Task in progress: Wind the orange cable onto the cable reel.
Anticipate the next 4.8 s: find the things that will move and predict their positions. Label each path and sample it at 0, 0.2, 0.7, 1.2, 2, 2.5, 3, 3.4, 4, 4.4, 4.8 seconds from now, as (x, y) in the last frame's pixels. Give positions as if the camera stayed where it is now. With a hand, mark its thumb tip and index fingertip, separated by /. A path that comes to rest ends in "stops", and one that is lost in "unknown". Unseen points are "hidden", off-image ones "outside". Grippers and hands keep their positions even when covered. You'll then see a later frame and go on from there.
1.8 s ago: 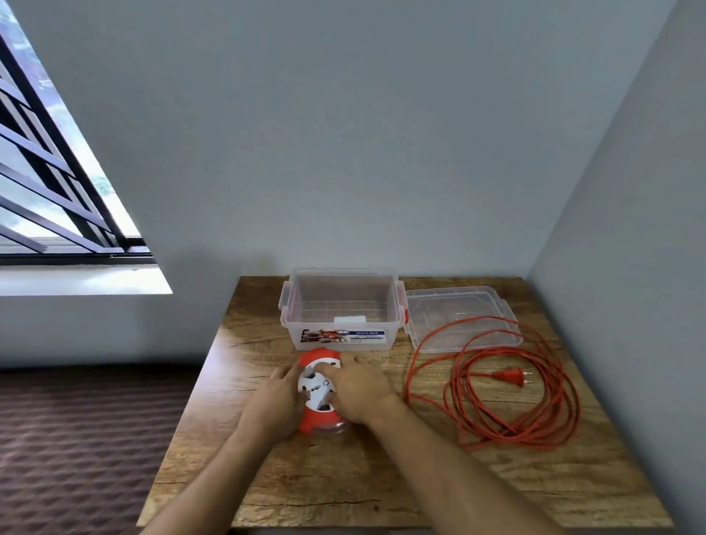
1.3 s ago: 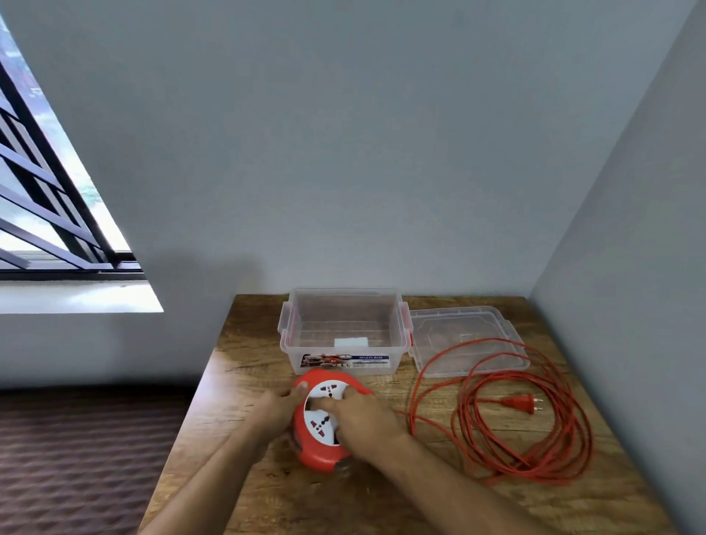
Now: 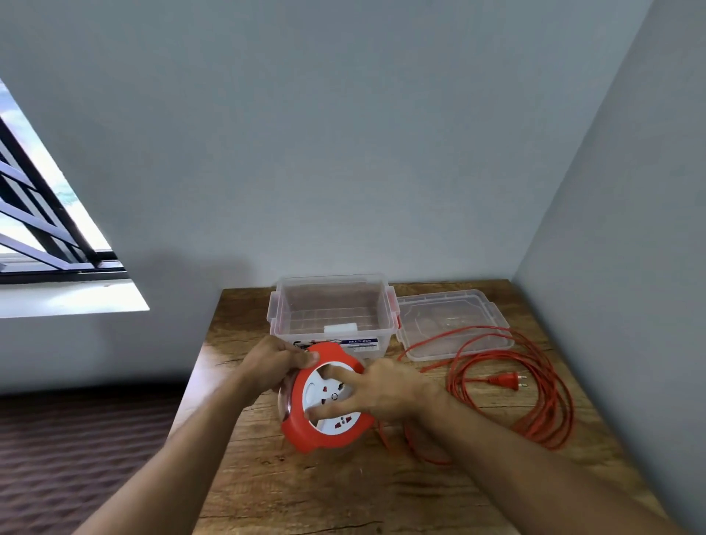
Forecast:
orange and white cable reel: (327, 397) (325, 378) (334, 357) (333, 347) (327, 329) (333, 326) (332, 310) (316, 300) (330, 321) (354, 311) (332, 318)
orange cable with plug: (507, 395) (507, 395) (507, 396) (513, 391) (506, 393) (504, 396) (463, 410) (454, 402) (500, 392) (504, 394) (506, 394)
clear plastic storage box: (333, 313) (333, 313) (332, 296) (334, 292) (336, 279) (339, 278) (349, 276) (355, 275) (326, 269) stops
left hand: (317, 353)/(313, 365) (310, 339)/(310, 357) (319, 324)/(321, 333) (314, 310)/(316, 321) (314, 294)/(314, 302) (318, 291)/(318, 300) (313, 278)/(315, 281) (284, 275)/(291, 285) (308, 288)/(312, 296) (331, 306)/(330, 309) (308, 293)/(311, 301)
right hand: (356, 413)/(309, 405) (350, 401)/(311, 380) (337, 340)/(357, 334) (365, 368)/(326, 352) (348, 356)/(338, 330) (379, 427)/(388, 408) (399, 318)/(405, 322) (390, 310)/(396, 305) (334, 339)/(315, 301) (346, 294)/(361, 304) (364, 315)/(360, 298)

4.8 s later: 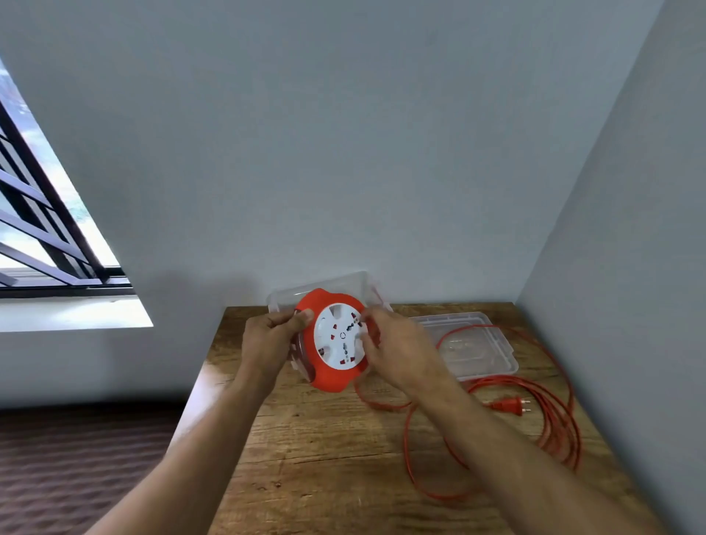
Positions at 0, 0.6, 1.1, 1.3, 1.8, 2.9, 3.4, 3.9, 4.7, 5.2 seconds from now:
orange and white cable reel: (333, 340) (352, 332) (341, 337) (337, 348) (366, 334) (367, 346) (343, 363) (351, 353) (354, 384) (367, 362)
orange cable with plug: (510, 422) (508, 421) (508, 419) (484, 441) (513, 427) stops
clear plastic storage box: (328, 293) (328, 293) (328, 293) (328, 293) (324, 299) (330, 314) stops
left hand: (310, 315)/(313, 322) (330, 317)/(332, 323) (318, 316)/(321, 315) (320, 312)/(324, 322) (338, 325)/(342, 325) (348, 340)/(344, 343) (328, 323)/(328, 341) (336, 322)/(339, 326) (342, 345)/(346, 358) (345, 351)/(347, 355)
right hand: (365, 337)/(362, 320) (344, 339)/(362, 300) (367, 338)/(360, 315) (372, 356)/(328, 352) (360, 311)/(371, 328) (373, 331)/(362, 352) (378, 366)/(334, 366) (352, 369)/(349, 327) (379, 407)/(343, 388) (374, 346)/(370, 363)

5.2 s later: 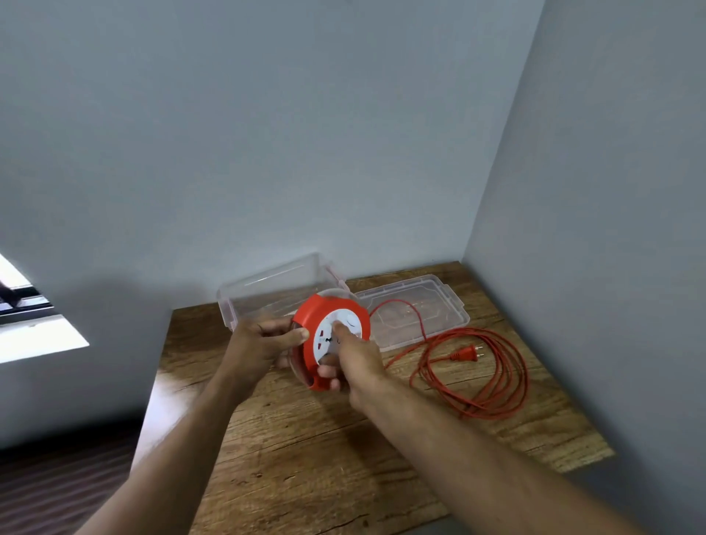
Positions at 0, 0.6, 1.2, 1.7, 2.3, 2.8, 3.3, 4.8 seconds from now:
orange and white cable reel: (330, 339) (311, 361) (332, 356) (320, 371) (335, 366) (314, 378) (321, 371) (334, 364)
left hand: (306, 332)/(309, 335) (290, 326)/(294, 339) (309, 338)/(313, 339) (304, 336)/(307, 343) (310, 355)/(315, 352) (297, 342)/(297, 356) (294, 348)/(301, 349) (320, 346)/(307, 364)
right hand: (334, 322)/(333, 339) (344, 372)/(303, 371) (338, 342)/(335, 361) (344, 383)/(310, 381) (339, 352)/(334, 372) (343, 394)/(304, 389) (312, 382)/(326, 338) (328, 347)/(344, 347)

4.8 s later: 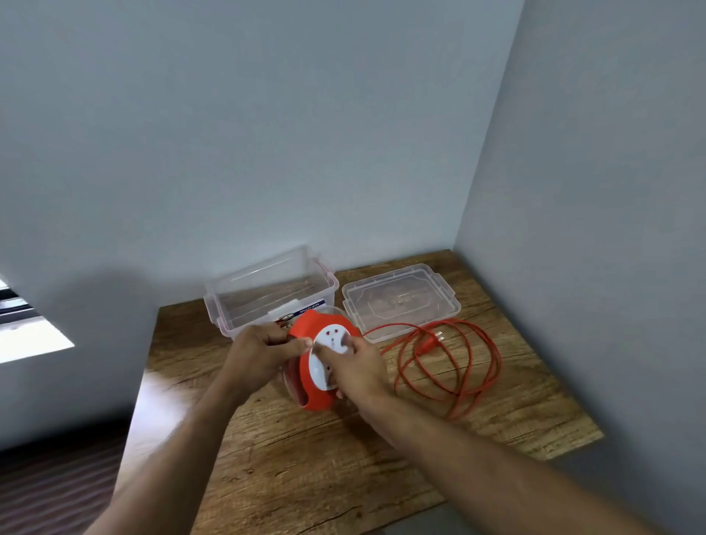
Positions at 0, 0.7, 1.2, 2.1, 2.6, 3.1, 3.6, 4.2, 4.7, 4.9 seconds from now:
orange and white cable reel: (322, 357) (314, 357) (323, 341) (297, 353) (307, 336) (300, 346) (297, 364) (301, 345) (294, 372) (291, 371)
orange cable with plug: (447, 363) (422, 396) (428, 371) (415, 403) (417, 411) (416, 410) (414, 408) (428, 369) (415, 413) (414, 413)
left hand: (307, 340)/(294, 359) (302, 323)/(305, 337) (302, 326)/(303, 337) (286, 310)/(279, 332) (288, 302)/(282, 327) (281, 307)/(283, 329) (294, 320)/(286, 342) (288, 312)/(279, 338) (285, 323)/(280, 347) (282, 323)/(281, 344)
right hand: (316, 340)/(333, 340) (347, 368)/(313, 368) (323, 356)/(319, 316) (337, 359)/(300, 370) (307, 357)/(297, 313) (333, 353)/(298, 344) (338, 368)/(297, 382) (295, 358)/(318, 315) (337, 373)/(300, 381) (330, 375)/(290, 377)

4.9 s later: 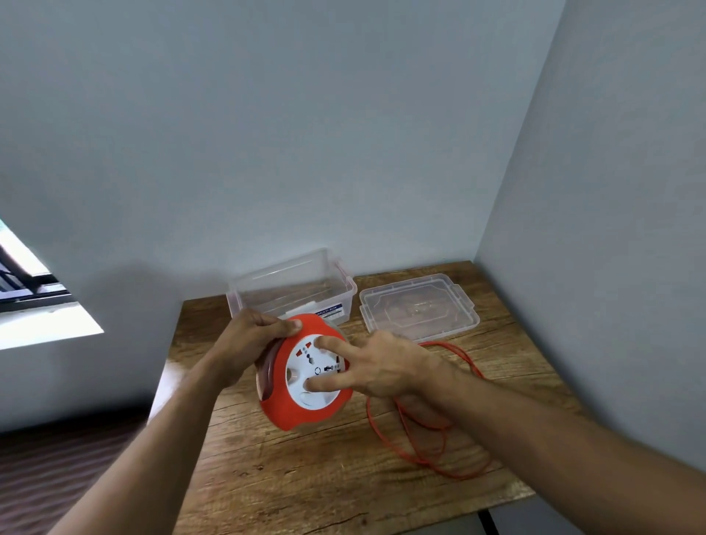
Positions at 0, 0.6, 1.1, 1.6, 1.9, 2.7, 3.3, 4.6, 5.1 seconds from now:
orange and white cable reel: (307, 372) (318, 344) (316, 347) (311, 367) (312, 348) (298, 378) (313, 340) (307, 341) (312, 344)
orange cable with plug: (427, 424) (452, 385) (452, 383) (434, 427) (452, 388) (437, 429) (422, 423) (413, 431) (426, 414)
left hand: (301, 323)/(299, 344) (302, 304)/(291, 333) (296, 309)/(292, 333) (302, 315)/(301, 338) (298, 307)/(285, 339) (299, 327)/(294, 347) (300, 298)/(285, 329) (297, 295)/(299, 313) (303, 307)/(290, 332)
right hand: (344, 378)/(305, 378) (315, 361)/(313, 310) (331, 343)/(336, 317) (344, 377)/(302, 382) (308, 366)/(311, 317) (341, 380)/(299, 400) (319, 358)/(317, 308) (326, 361)/(296, 337) (330, 328)/(340, 324)

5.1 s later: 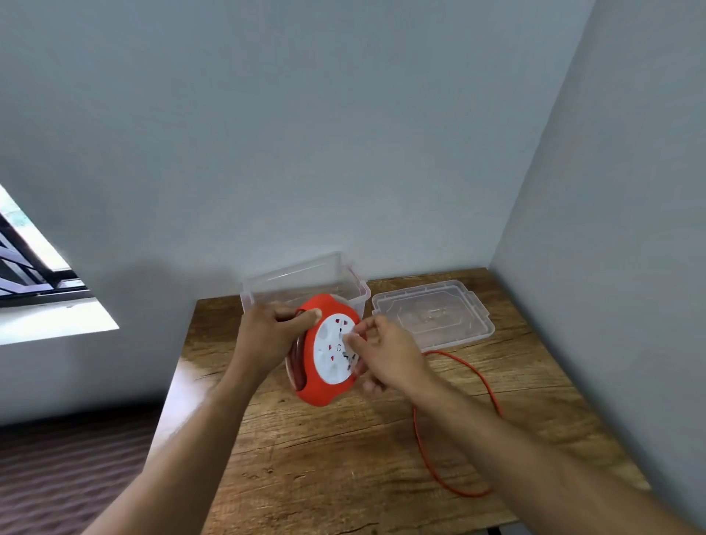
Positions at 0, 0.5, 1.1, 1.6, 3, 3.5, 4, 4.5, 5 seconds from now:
orange and white cable reel: (327, 349) (323, 384) (334, 348) (328, 388) (333, 385) (342, 362) (347, 382) (346, 385) (344, 409)
orange cable with plug: (441, 425) (440, 439) (453, 370) (502, 400) (420, 343) (409, 352) (397, 362) (407, 358) hidden
left hand: (318, 311)/(304, 336) (318, 332)/(310, 352) (329, 313)/(315, 333) (323, 337)/(321, 355) (326, 337)/(325, 354) (327, 327)/(320, 347) (325, 339)/(329, 358) (336, 343)/(337, 355) (322, 338)/(330, 350)
right hand: (345, 333)/(355, 329) (367, 396)/(323, 396) (325, 340)/(349, 328) (372, 402)/(328, 391) (374, 391)/(329, 391) (335, 370)/(352, 327) (360, 420)/(340, 384) (350, 401)/(332, 365) (339, 408)/(357, 390)

